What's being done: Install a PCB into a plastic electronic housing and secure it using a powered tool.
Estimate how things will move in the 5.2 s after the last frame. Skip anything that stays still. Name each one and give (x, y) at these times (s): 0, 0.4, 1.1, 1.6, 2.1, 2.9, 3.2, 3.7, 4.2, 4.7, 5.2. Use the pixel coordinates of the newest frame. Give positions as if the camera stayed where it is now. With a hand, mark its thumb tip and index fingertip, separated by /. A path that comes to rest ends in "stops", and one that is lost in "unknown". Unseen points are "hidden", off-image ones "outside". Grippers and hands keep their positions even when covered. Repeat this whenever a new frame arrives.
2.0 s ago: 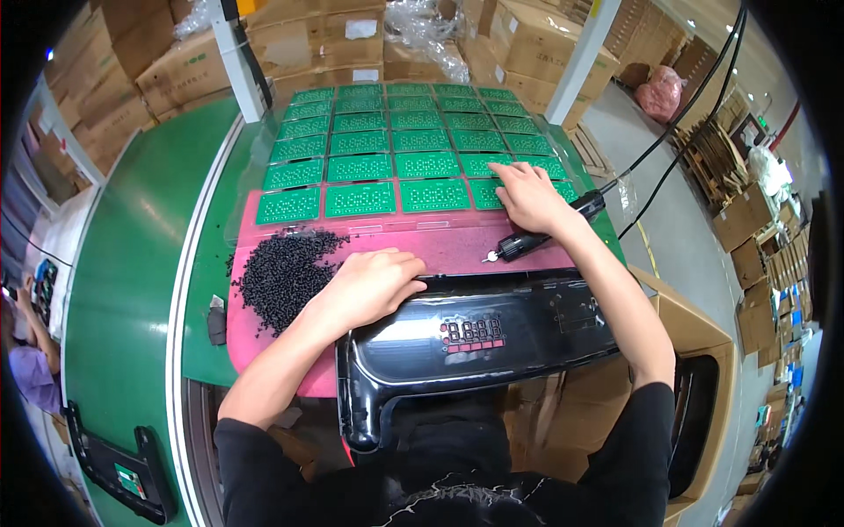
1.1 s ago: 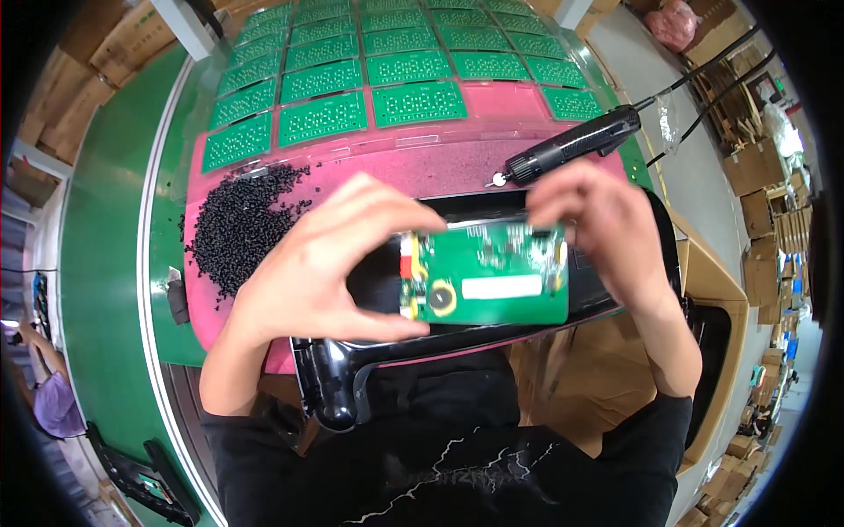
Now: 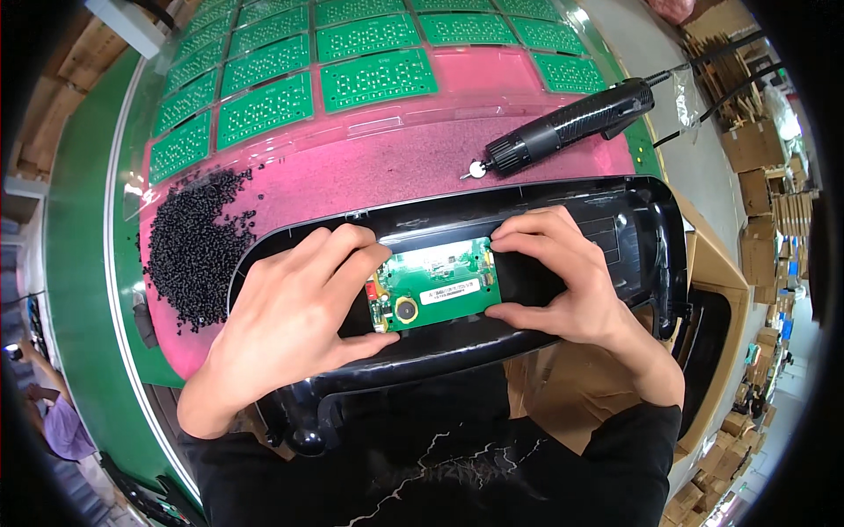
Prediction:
black electric screwdriver: (567, 128) (567, 128) (567, 128) (567, 85) (572, 131) (631, 257) (626, 335) (648, 367) (656, 265) (654, 235) (646, 367)
left hand: (378, 339)/(382, 259) (376, 336)/(379, 258) (372, 297)/(357, 242) (256, 219)/(257, 202) (314, 228)/(315, 209) (381, 283)/(359, 263) (380, 295)/(372, 263) (357, 300)/(352, 288) (380, 295)/(382, 282) (387, 307)/(388, 291) (396, 300)/(397, 287)
right hand: (503, 306)/(501, 245) (501, 306)/(500, 246) (559, 250)/(604, 147) (608, 47)/(646, 35) (702, 71)/(602, 8) unknown

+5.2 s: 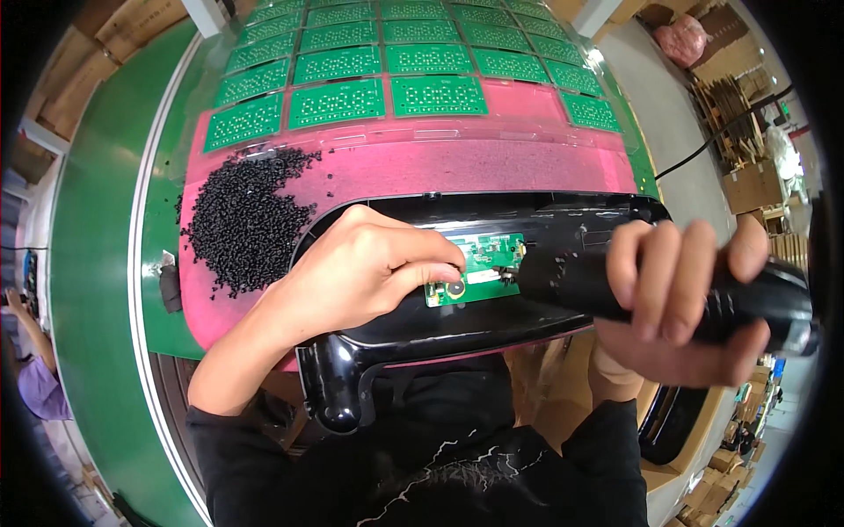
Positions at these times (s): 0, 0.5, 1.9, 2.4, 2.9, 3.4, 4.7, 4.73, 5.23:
black electric screwdriver: (659, 287) (643, 318) (604, 210) (600, 179) (577, 155) (640, 289) (663, 268) (663, 268) (642, 299)
left hand: (451, 274)/(452, 263) (448, 276)/(463, 267) (420, 217)/(406, 216) (420, 238)/(414, 234) (429, 248)/(424, 236) (449, 274)/(454, 260) (441, 271)/(436, 259) (440, 273)/(435, 260) (451, 292)/(450, 274)
right hand: (756, 351)/(741, 256) (732, 430)/(752, 315) (542, 230)/(515, 165) (501, 242)/(482, 164) (488, 226)/(469, 170) (758, 382)/(729, 271) (650, 290)/(618, 226) (651, 292)/(618, 226) (748, 374)/(725, 280)

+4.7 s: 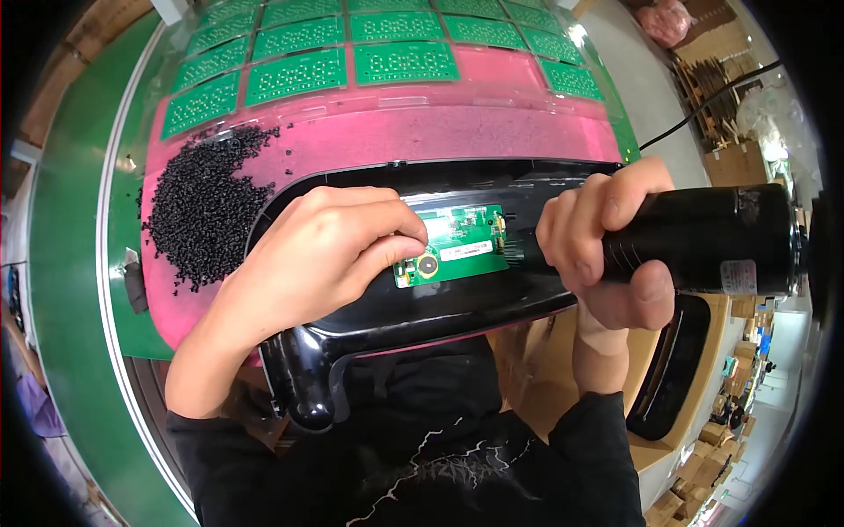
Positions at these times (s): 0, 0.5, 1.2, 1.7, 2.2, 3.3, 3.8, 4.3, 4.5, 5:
black plastic housing: (455, 261) (455, 261) (455, 261) (455, 261) (451, 262) hidden hidden hidden hidden (59, 356)
green circuit board: (450, 245) (63, 363) stops
black electric screwdriver: (659, 241) (640, 275) (614, 260) (585, 278) (579, 170) (550, 105) stops
black plastic housing: hidden hidden hidden hidden hidden (643, 345) (631, 347) (598, 339) (653, 351) (543, 277)
left hand: (411, 250)/(405, 237) (423, 271)/(421, 251) (402, 223)/(404, 212) (374, 175)/(337, 126) (354, 172)/(341, 132) (126, 295)/(121, 272) (66, 265)/(58, 247) (31, 281)/(37, 218) (47, 226)/(59, 190) (398, 251)/(413, 175)
right hand: (659, 268)/(613, 192) (766, 364)/(743, 256) (693, 311)/(607, 206) (510, 434)/(492, 268) (563, 160)/(494, 144) (659, 326)/(662, 329) (616, 338)/(637, 340) (613, 338)/(616, 341) (665, 338)/(667, 351) (533, 339)/(553, 336)

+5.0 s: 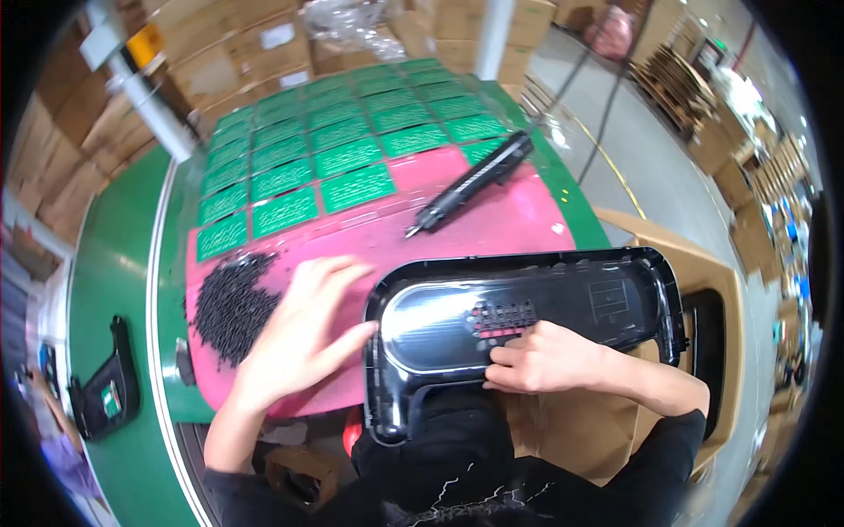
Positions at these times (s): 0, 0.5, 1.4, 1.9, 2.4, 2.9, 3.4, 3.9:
black plastic housing: (521, 323) (453, 322) (433, 324) stops
green circuit board: (414, 140) (403, 143) (425, 330) (415, 331) (409, 321) (408, 322) (415, 316) (406, 305)
left hand: (361, 323)/(358, 271) (339, 287)/(329, 279) (373, 366)/(376, 292) (373, 368)/(359, 314) (370, 356)/(355, 306) (368, 355)/(355, 303) (365, 352)/(352, 291) (236, 281)/(230, 264)
right hand: (504, 373)/(518, 365) (423, 152)/(393, 119) (472, 301)/(467, 297) (473, 339)/(452, 288) (463, 321)/(446, 278) (463, 320)/(445, 279) (466, 321)/(448, 272) (499, 148)/(500, 121)

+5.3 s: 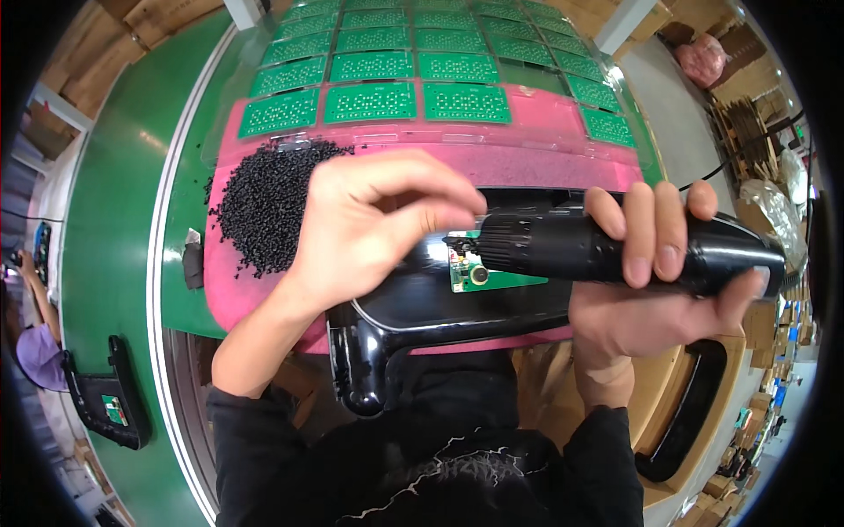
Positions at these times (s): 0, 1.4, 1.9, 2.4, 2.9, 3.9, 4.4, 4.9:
black electric screwdriver: (626, 246) (654, 237) (656, 196) (634, 174) (632, 208) (583, 204) (575, 195) (571, 150)
left hand: (453, 220)/(458, 204) (455, 229)/(468, 209) (445, 251)/(459, 235) (413, 254)/(460, 245) (438, 249)/(465, 229) (442, 230)/(447, 215) (425, 239)/(427, 226) (426, 249)/(429, 236)
right hand: (760, 275)/(702, 200) (780, 324)/(748, 236) (713, 180)/(654, 155) (673, 171)/(616, 154) (761, 247)/(703, 188) (763, 236)/(675, 160) (657, 170)/(563, 150) (536, 154)/(500, 145)

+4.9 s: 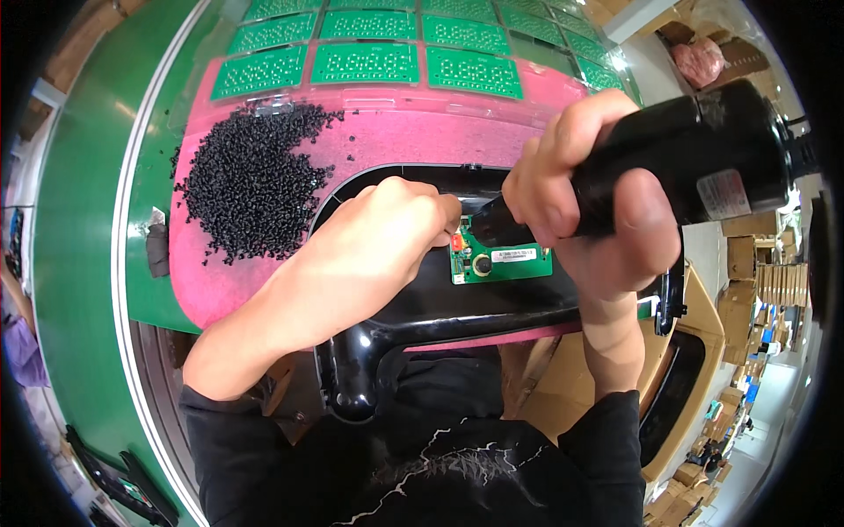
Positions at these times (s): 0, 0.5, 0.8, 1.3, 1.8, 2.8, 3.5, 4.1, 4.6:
black electric screwdriver: (633, 169) (669, 267) (678, 291) (644, 297) (637, 302) (690, 282) (686, 261) (687, 256) (637, 154)
black plastic housing: (498, 263) (498, 263) (498, 263) (498, 263) (498, 263) (520, 272) stops
green circuit board: (501, 254) (501, 254) (501, 254) (501, 254) (501, 254) (501, 254) (513, 254) (523, 256) (530, 255)
left hand: (437, 238)/(440, 223) (484, 247)/(477, 227) (486, 255)/(484, 235) (452, 228)/(467, 207) (463, 248)/(475, 222) (434, 196)/(452, 171) (470, 343)/(492, 331) (477, 356)/(507, 342) (486, 302)/(561, 336)
right hand: (637, 187)/(562, 149) (791, 333)/(755, 248) (783, 363)/(754, 278) (691, 381)/(630, 267) (650, 380)/(589, 265) (741, 309)/(691, 249) (722, 306)/(670, 237) (739, 275)/(677, 221) (711, 214)/(701, 169)

